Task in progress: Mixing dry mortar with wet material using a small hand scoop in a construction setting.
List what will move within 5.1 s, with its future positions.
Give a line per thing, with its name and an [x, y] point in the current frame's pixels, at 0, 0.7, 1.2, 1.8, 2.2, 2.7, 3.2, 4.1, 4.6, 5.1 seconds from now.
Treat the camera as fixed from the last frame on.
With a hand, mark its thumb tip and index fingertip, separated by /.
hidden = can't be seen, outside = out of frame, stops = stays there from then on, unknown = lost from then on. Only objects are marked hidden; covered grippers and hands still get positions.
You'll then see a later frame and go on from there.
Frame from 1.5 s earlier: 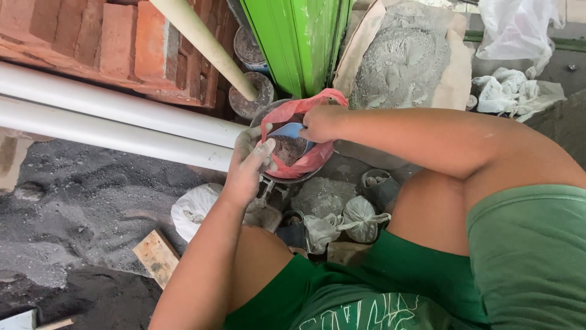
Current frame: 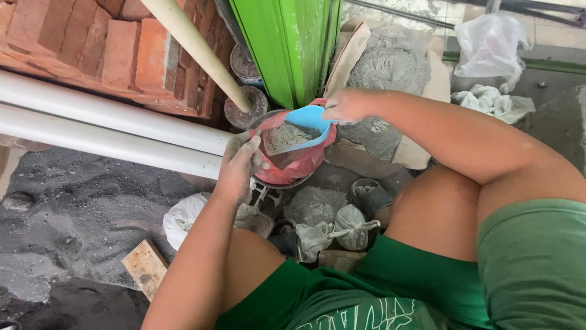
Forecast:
blue plastic scoop: [299, 129] [367, 105] [413, 85] [414, 79] [416, 69] [405, 59] [399, 45] [408, 45] [406, 32] [406, 45]
red plastic bag of powder: [293, 148] [292, 145] [296, 142] [296, 140] [297, 139] [295, 139] [297, 133] [294, 137] stops
right hand: [328, 113]/[337, 121] [400, 91]/[405, 87] [433, 82]/[448, 100] [430, 78]/[439, 85] [433, 71]/[442, 82] [422, 65]/[417, 64] [419, 54]/[413, 63] [435, 51]/[427, 57] [434, 45]/[426, 53] [429, 66]/[421, 67]

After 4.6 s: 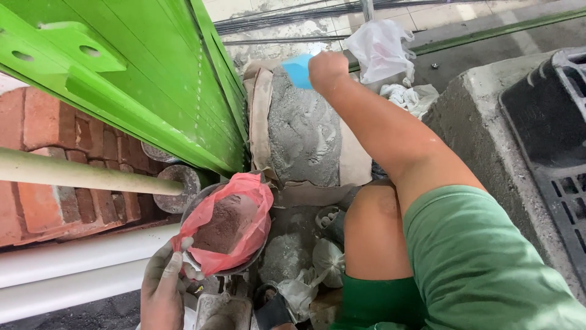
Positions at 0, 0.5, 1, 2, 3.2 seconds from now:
blue plastic scoop: [299, 72] [305, 79] [296, 90] [300, 85] [302, 104]
right hand: [328, 75]/[324, 84] [333, 91]/[327, 94] [316, 94]/[318, 102] [333, 92]/[328, 100] [317, 105]/[328, 109]

